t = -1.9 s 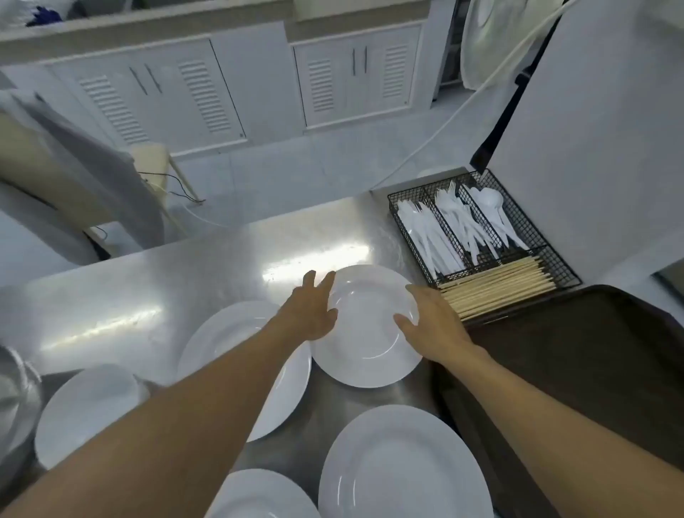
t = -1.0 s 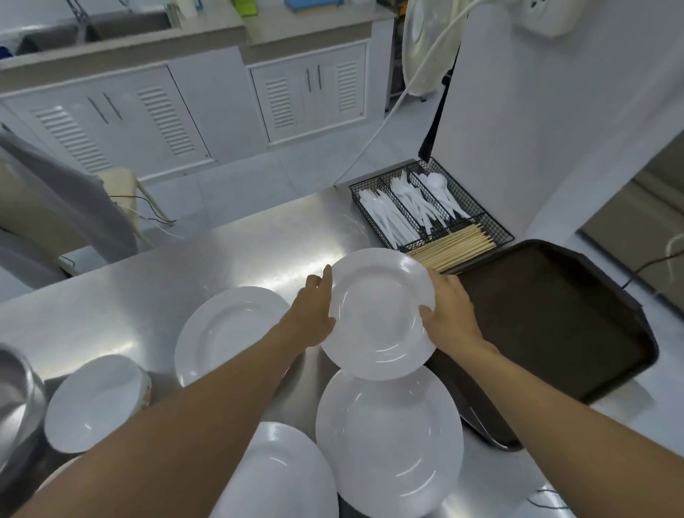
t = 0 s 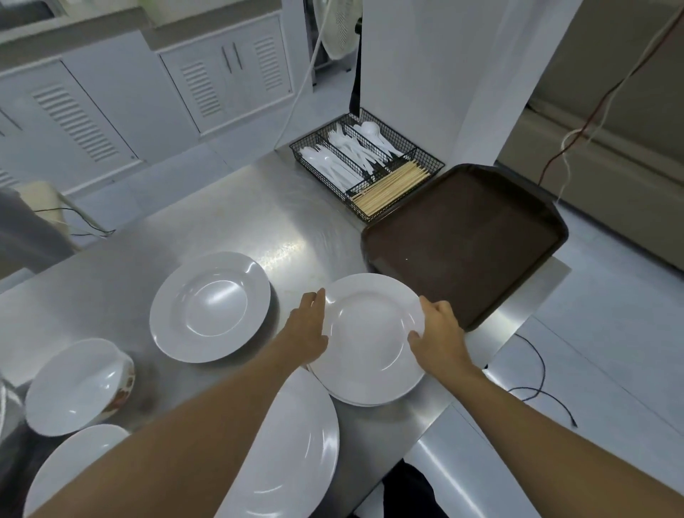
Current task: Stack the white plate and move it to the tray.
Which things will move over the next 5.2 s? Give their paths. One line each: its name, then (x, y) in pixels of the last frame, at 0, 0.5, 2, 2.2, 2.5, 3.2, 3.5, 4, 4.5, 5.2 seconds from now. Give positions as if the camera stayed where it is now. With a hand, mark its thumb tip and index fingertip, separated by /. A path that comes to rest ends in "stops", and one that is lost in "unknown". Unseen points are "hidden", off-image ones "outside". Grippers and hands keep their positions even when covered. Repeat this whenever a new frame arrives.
white plate: (368, 337) (349, 303) (213, 303) (214, 302) (216, 302) (247, 377) (260, 406) (264, 434) (287, 412) (389, 269)
left hand: (326, 339)/(322, 291) (306, 308)/(294, 262) (172, 322)/(150, 295) (171, 321)/(151, 292) (172, 325)/(148, 292) (196, 395)/(173, 346) (209, 422)/(184, 366) (218, 448)/(197, 383) (231, 423)/(230, 379) (345, 269)/(333, 224)
right hand: (413, 332)/(413, 308) (390, 291)/(389, 267) (244, 273)/(237, 258) (245, 273)/(238, 257) (248, 270)/(241, 249) (288, 344)/(282, 314) (299, 371)/(298, 328) (302, 398)/(299, 356) (321, 374)/(317, 335) (426, 248)/(425, 218)

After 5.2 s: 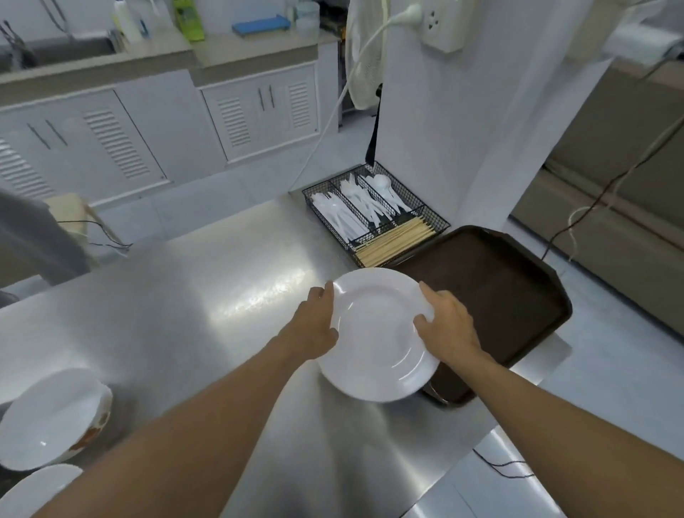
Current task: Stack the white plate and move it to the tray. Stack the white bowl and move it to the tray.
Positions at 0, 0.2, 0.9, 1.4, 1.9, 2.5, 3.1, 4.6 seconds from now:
white plate: (377, 334) (400, 310) (424, 296) (426, 295) (403, 298) stops
white bowl: (53, 419) (53, 419) (53, 419) (53, 419) (53, 419) (53, 419) (53, 419) (40, 468)
left hand: (334, 327)/(328, 279) (359, 305)/(353, 264) (386, 298)/(379, 260) (391, 290)/(382, 254) (344, 258)/(333, 228) (202, 303)/(182, 268) (67, 401)/(35, 371) outside
right hand: (418, 315)/(420, 284) (438, 292)/(440, 263) (455, 280)/(456, 256) (442, 275)/(453, 250) (388, 245)/(402, 226) (261, 272)/(281, 246) (125, 341)/(141, 308) (39, 474)/(32, 433)

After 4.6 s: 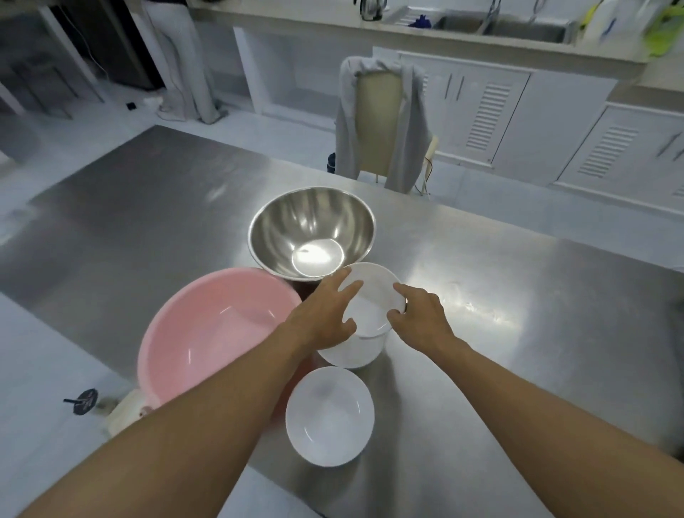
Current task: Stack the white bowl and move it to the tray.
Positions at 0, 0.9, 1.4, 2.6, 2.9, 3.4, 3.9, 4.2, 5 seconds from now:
white bowl: (369, 300) (368, 322) (338, 347) (376, 375) (427, 349) (566, 381) outside outside outside
left hand: (352, 319)/(358, 276) (351, 350)/(352, 303) (325, 393)/(314, 336) (362, 412)/(356, 348) (410, 372)/(416, 318) (537, 382)/(571, 338) outside outside outside
right hand: (395, 313)/(398, 284) (396, 338)/(396, 307) (364, 371)/(362, 333) (409, 390)/(401, 340) (463, 370)/(463, 323) (609, 418)/(630, 373) outside outside outside

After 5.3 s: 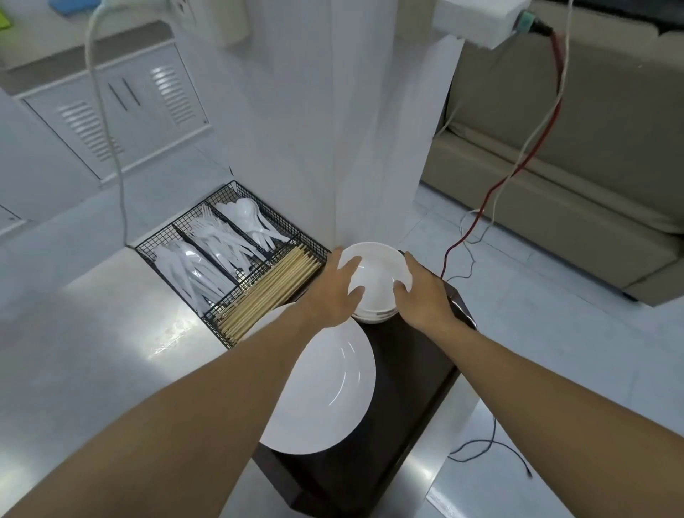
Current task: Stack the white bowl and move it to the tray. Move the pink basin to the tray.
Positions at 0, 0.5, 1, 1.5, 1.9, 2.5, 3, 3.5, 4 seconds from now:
white bowl: (375, 279) (366, 290) stops
left hand: (361, 285)/(355, 254) (313, 273)/(303, 237) (173, 355)/(156, 302) outside outside outside unknown
right hand: (397, 283)/(401, 256) (351, 259)/(368, 230) (228, 325)/(259, 270) (10, 449)/(70, 359) outside outside unknown

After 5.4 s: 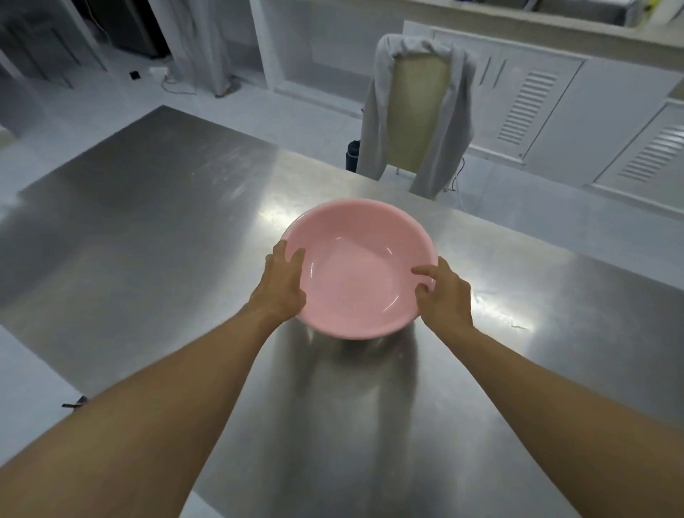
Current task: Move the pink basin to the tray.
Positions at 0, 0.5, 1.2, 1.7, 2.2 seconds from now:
pink plastic basin: (358, 268) (397, 322) (612, 438) outside outside
left hand: (296, 295)/(302, 254) (321, 309)/(336, 273) (451, 352)/(473, 321) (599, 407)/(611, 385) (679, 429)/outside
right hand: (427, 286)/(411, 271) (476, 335)/(449, 331) (678, 454)/(636, 426) outside outside

